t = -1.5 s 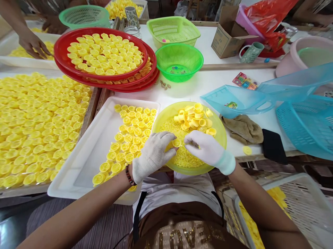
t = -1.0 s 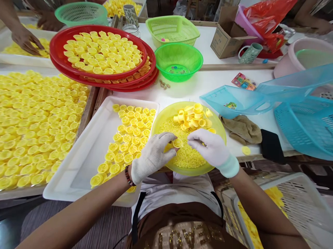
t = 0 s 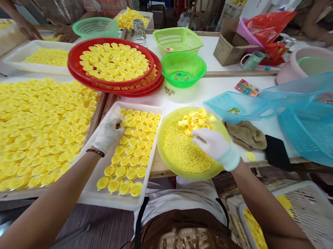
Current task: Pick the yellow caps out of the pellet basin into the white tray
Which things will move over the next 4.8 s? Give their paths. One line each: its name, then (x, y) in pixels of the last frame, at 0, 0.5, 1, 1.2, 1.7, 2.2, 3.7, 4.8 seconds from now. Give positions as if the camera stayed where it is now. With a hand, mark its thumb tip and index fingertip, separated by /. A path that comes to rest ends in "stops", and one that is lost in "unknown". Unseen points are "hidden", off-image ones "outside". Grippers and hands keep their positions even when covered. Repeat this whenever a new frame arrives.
yellow plastic cap: hidden hidden (178, 125) (178, 125) hidden hidden (180, 140) (185, 142)
left hand: (124, 127)/(124, 126) (124, 126)/(125, 124) (125, 125)/(125, 121) (142, 124)/(142, 122) (179, 126)/(181, 126) (180, 123)/(182, 123) (180, 147)/(175, 138) (185, 147)/(183, 141)
right hand: (195, 138)/(191, 137) (185, 123)/(182, 125) (188, 122)/(186, 125) (186, 123)/(185, 125) (192, 139)/(195, 142) (190, 159)/(191, 154) (190, 143)/(186, 144) (192, 139)/(189, 139)

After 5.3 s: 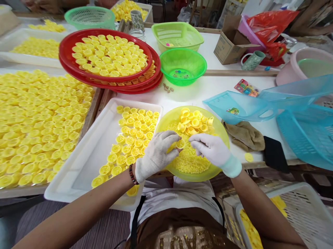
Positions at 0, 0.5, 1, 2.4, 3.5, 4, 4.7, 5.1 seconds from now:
yellow plastic cap: (181, 144) (110, 130) hidden hidden hidden hidden hidden hidden
yellow plastic cap: hidden hidden hidden (177, 147) (180, 148) (183, 150) (181, 147) (109, 135)
left hand: (180, 148)/(180, 140) (111, 133)/(111, 131) (117, 132)/(120, 124) (176, 151)/(175, 144) (179, 151)/(179, 145) (181, 152)/(181, 148) (180, 151)/(179, 144) (114, 139)/(112, 136)
right hand: (193, 144)/(189, 145) (194, 151)/(191, 150) (182, 130)/(181, 131) (193, 159)/(191, 157) (197, 144)/(194, 143) (191, 147)/(187, 145) (200, 146)/(194, 145) (203, 144)/(200, 138)

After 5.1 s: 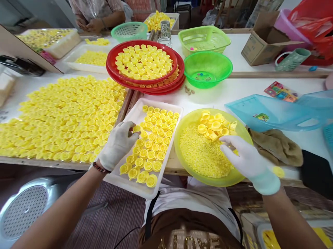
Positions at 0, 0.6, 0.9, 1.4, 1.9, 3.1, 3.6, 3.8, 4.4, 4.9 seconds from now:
yellow plastic cap: hidden hidden hidden (201, 146) (206, 142) (198, 148) (198, 148) (200, 147) (198, 146) (130, 139)
left hand: (140, 133)/(138, 130) (145, 132)/(147, 123) (192, 142)/(197, 140) (197, 149)/(200, 144) (198, 148)/(199, 142) (195, 151)/(196, 145) (195, 151)/(195, 145) (197, 150)/(198, 144) (196, 151)/(196, 143) (131, 142)/(130, 142)
right hand: (223, 147)/(220, 141) (211, 137)/(210, 139) (218, 140)/(215, 139) (214, 149)/(212, 145) (215, 152)/(211, 152) (211, 155)/(207, 155) (215, 145)/(211, 146) (217, 148)/(211, 149) (221, 147)/(215, 143) (224, 150)/(222, 145)

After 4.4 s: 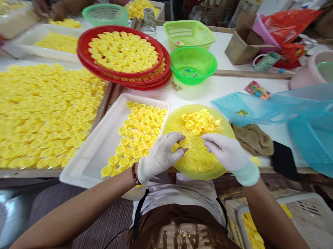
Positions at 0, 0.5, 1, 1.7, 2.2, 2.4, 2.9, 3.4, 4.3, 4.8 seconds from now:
yellow plastic cap: (185, 143) (111, 139) (115, 138) (121, 137) (121, 137) (121, 137) (121, 137) (121, 137) hidden hidden
yellow plastic cap: hidden hidden (186, 143) (190, 144) (190, 144) (188, 144) (188, 142) (190, 146) (109, 141) (111, 145)
yellow plastic cap: hidden hidden hidden hidden hidden hidden hidden hidden (211, 137) (189, 141)
left hand: (184, 148)/(183, 140) (112, 142)/(111, 142) (135, 139)/(137, 129) (187, 146)/(190, 141) (186, 146)/(189, 141) (185, 147)/(188, 140) (185, 147)/(188, 140) (188, 149)/(186, 144) (111, 145)/(112, 137) (108, 150)/(112, 143)
right hand: (207, 143)/(201, 139) (210, 145)/(208, 141) (194, 145)/(191, 137) (202, 152)/(198, 152) (198, 152)/(196, 148) (197, 154)/(195, 154) (201, 143)/(196, 140) (187, 150)/(191, 143) (213, 140)/(213, 139) (195, 146)/(193, 149)

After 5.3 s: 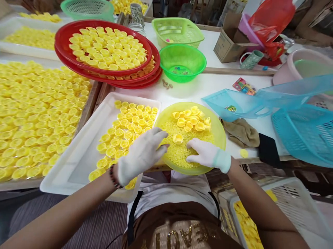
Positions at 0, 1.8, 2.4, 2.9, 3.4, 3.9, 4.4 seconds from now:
yellow plastic cap: (178, 138) (119, 142) (107, 149) (96, 156) stops
yellow plastic cap: hidden hidden hidden (201, 119) (175, 140) (177, 142) (180, 142)
left hand: (165, 143)/(166, 138) (119, 148)/(121, 140) unknown
right hand: (188, 157)/(189, 152) (196, 149)/(194, 147) (195, 135)/(193, 129) (199, 121)/(198, 125) (189, 145)/(188, 141) (191, 150)/(188, 152) (189, 149)/(188, 146)

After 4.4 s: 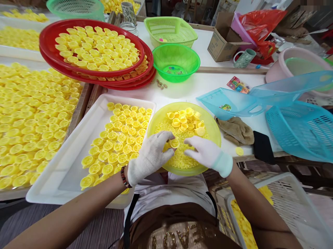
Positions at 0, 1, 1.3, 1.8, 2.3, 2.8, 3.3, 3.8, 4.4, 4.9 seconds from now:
yellow plastic cap: (175, 143) (176, 143) (176, 143) (76, 161) (75, 178) hidden hidden hidden hidden hidden
yellow plastic cap: hidden hidden hidden (198, 133) (179, 138) (176, 136) (178, 140) (174, 144) (175, 148) (109, 151)
left hand: (171, 147)/(174, 139) (174, 147)/(175, 139) (174, 147)/(174, 140) (79, 165)/(80, 156) (72, 182)/(79, 174) (131, 153)/(131, 149) (176, 144)/(176, 139) (174, 151)/(172, 143) (174, 153)/(173, 144) (105, 162)/(104, 150)
right hand: (185, 150)/(183, 147) (185, 141)/(184, 143) (185, 140)/(184, 142) (198, 133)/(198, 132) (185, 146)/(183, 146) (184, 157)/(186, 153) (184, 144)/(182, 145) (190, 146)/(189, 147) (183, 146)/(174, 145) (197, 132)/(197, 129)

